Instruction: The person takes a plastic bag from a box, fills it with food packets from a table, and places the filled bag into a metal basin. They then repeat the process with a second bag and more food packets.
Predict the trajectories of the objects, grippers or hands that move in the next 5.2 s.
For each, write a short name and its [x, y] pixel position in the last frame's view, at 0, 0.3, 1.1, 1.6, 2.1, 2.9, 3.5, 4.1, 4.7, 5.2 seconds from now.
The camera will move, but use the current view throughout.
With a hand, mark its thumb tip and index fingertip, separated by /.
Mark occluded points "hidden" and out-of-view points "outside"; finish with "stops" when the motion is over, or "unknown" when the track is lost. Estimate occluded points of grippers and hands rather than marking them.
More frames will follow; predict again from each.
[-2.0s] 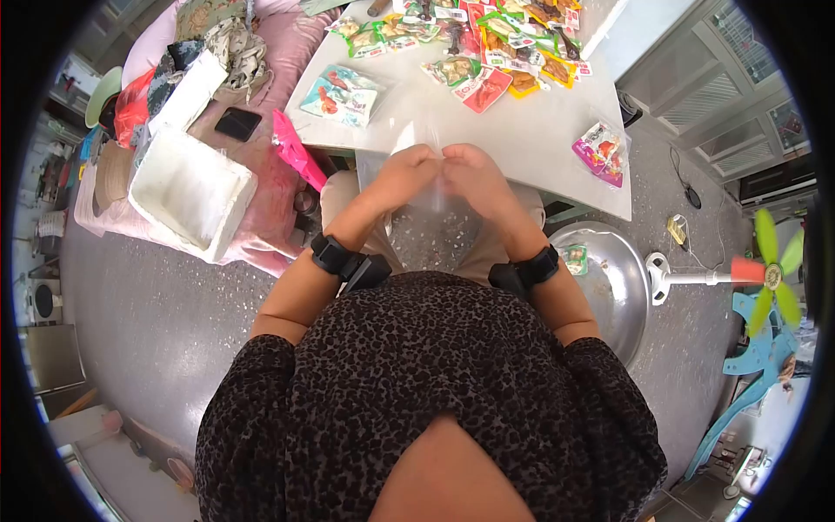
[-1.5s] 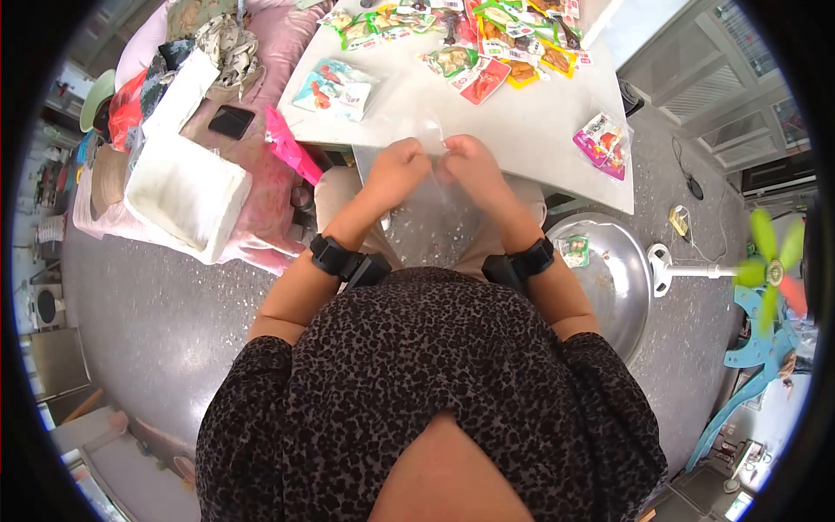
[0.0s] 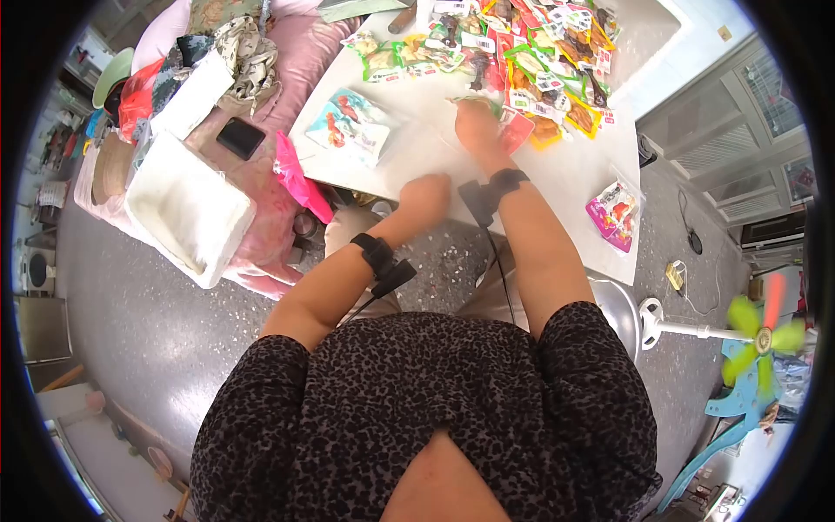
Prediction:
clear plastic zip bag: [404, 167] [411, 160] [446, 171] [459, 162] [446, 158] [431, 160] [434, 161] [440, 160] stops
green-edged food packet: [478, 106] [485, 121] [499, 179] [484, 174] [448, 159] [436, 154] [437, 156] [448, 163] stops
green-edged food packet: [424, 55] [424, 55] [424, 55] [424, 55] [424, 55] [426, 50] [422, 62] [512, 155] [491, 195] [487, 194]
left hand: [443, 191]/[440, 190] [447, 184]/[442, 185] [491, 188]/[481, 188] [492, 198]/[482, 195] [473, 191]/[469, 189] [471, 198]/[472, 187] [470, 199]/[472, 186] [471, 199]/[468, 199] [462, 183]/[458, 182] [473, 188]/[472, 180]
right hand: [458, 112]/[459, 108] [513, 121]/[510, 110] [510, 197]/[505, 188] [497, 189]/[488, 187] [494, 184]/[488, 185] [403, 77]/[406, 63] [424, 81]/[421, 79] [538, 154]/[536, 146] [509, 229]/[504, 227] [494, 228]/[488, 221]

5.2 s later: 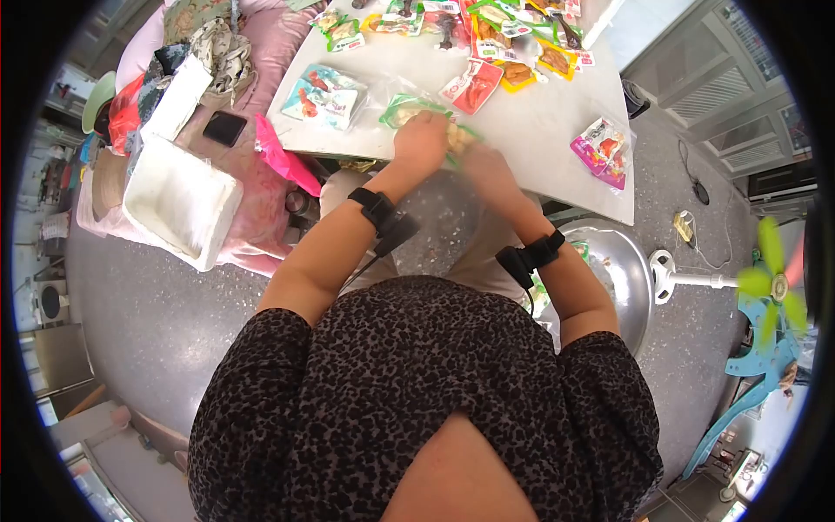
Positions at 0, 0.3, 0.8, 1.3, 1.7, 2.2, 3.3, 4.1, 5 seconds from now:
clear plastic zip bag: [407, 111] [409, 112] [410, 112] [406, 111] [408, 111] [407, 115] [407, 122] [444, 132] [441, 119]
green-edged food packet: [408, 112] [410, 115] [411, 115] [409, 114] [409, 113] [407, 120] [403, 124] [438, 131] [433, 117]
green-edged food packet: [461, 140] [464, 145] [463, 142] [445, 140] [453, 165] [450, 150] [422, 126] [445, 130] [437, 113]
green-edged food packet: [329, 22] [329, 22] [329, 22] [329, 22] [329, 22] [329, 22] [329, 22] [329, 22] [351, 25]
left hand: [441, 131]/[439, 124] [444, 144]/[447, 136] [430, 134]/[426, 132] [430, 133]/[425, 133] [435, 145]/[434, 140] [430, 145]/[429, 141] [457, 140]/[452, 138] [390, 53]/[386, 46] [359, 32]/[350, 29]
right hand: [471, 172]/[465, 165] [471, 165]/[459, 150] [482, 158]/[477, 152] [451, 149]/[444, 142] [446, 146]/[444, 133] [449, 145]/[458, 118] [451, 139]/[447, 124] [480, 133]/[480, 125] [481, 138]/[483, 131]

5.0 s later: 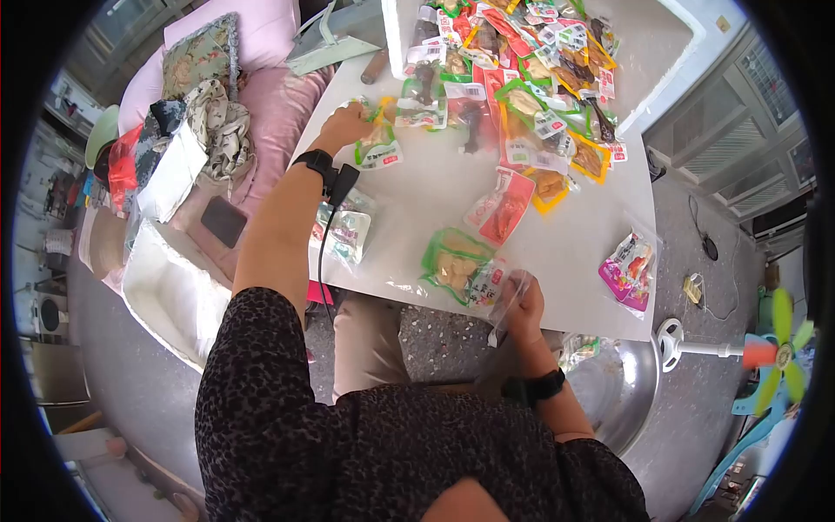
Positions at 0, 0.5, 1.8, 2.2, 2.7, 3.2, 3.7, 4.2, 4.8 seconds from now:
clear plastic zip bag: [470, 271] [474, 284] [474, 307] [478, 309] [478, 309] [476, 307] [475, 295] [484, 302] [474, 300]
green-edged food packet: [461, 269] [466, 280] [471, 304] [473, 307] [473, 307] [473, 305] [467, 293] [464, 304] [454, 302]
green-edged food packet: [466, 265] [472, 279] [479, 300] [482, 304] [482, 304] [480, 302] [475, 290] [476, 295] [465, 297]
green-edged food packet: [361, 111] [370, 125] [558, 334] [542, 365] [532, 382] [559, 346] [547, 316] [507, 290] [478, 283]
left hand: [370, 123]/[360, 115] [364, 133]/[355, 127] [495, 327]/[485, 313] [512, 348]/[514, 342] [507, 366]/[515, 347] [526, 340]/[521, 316] [505, 323]/[501, 315] [513, 333]/[511, 327] [506, 344]/[504, 339]
right hand: [509, 284]/[513, 275] [510, 283]/[510, 278] [578, 341]/[577, 327] [572, 361]/[570, 351] [565, 385]/[564, 375] [577, 350]/[577, 339] [566, 316]/[565, 304] [523, 300]/[520, 288] [498, 295]/[487, 281]

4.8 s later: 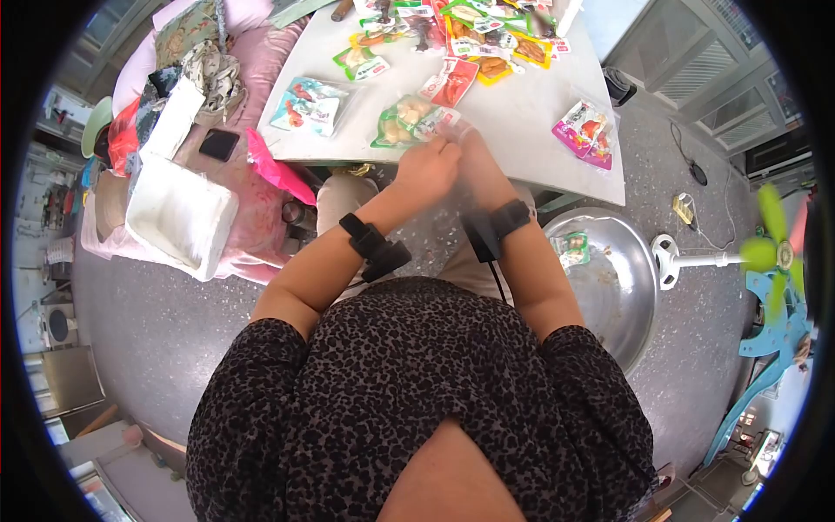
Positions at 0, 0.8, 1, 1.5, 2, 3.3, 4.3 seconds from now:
clear plastic zip bag: [417, 124] [411, 122] [416, 112] [431, 129] [466, 136] [569, 350] hidden
green-edged food packet: [401, 128] [397, 123] [405, 127] [429, 140] [465, 146] [567, 351] hidden
green-edged food packet: [410, 123] [408, 119] [415, 124] [434, 139] [470, 145] [570, 351] hidden
green-edged food packet: [421, 115] [418, 114] [423, 119] [437, 134] [474, 142] [570, 349] hidden
left hand: [454, 162]/[451, 157] [426, 163]/[435, 153] [409, 113]/[413, 104] [397, 91]/[400, 95] [427, 100]/[428, 96] [407, 222]/[405, 223] [383, 211]/[383, 211]
right hand: [441, 126]/[431, 118] [494, 147]/[502, 135] [481, 135]/[501, 103] [470, 120]/[476, 121] [514, 114]/[517, 116] [584, 349]/[584, 351] [560, 296]/[562, 294]

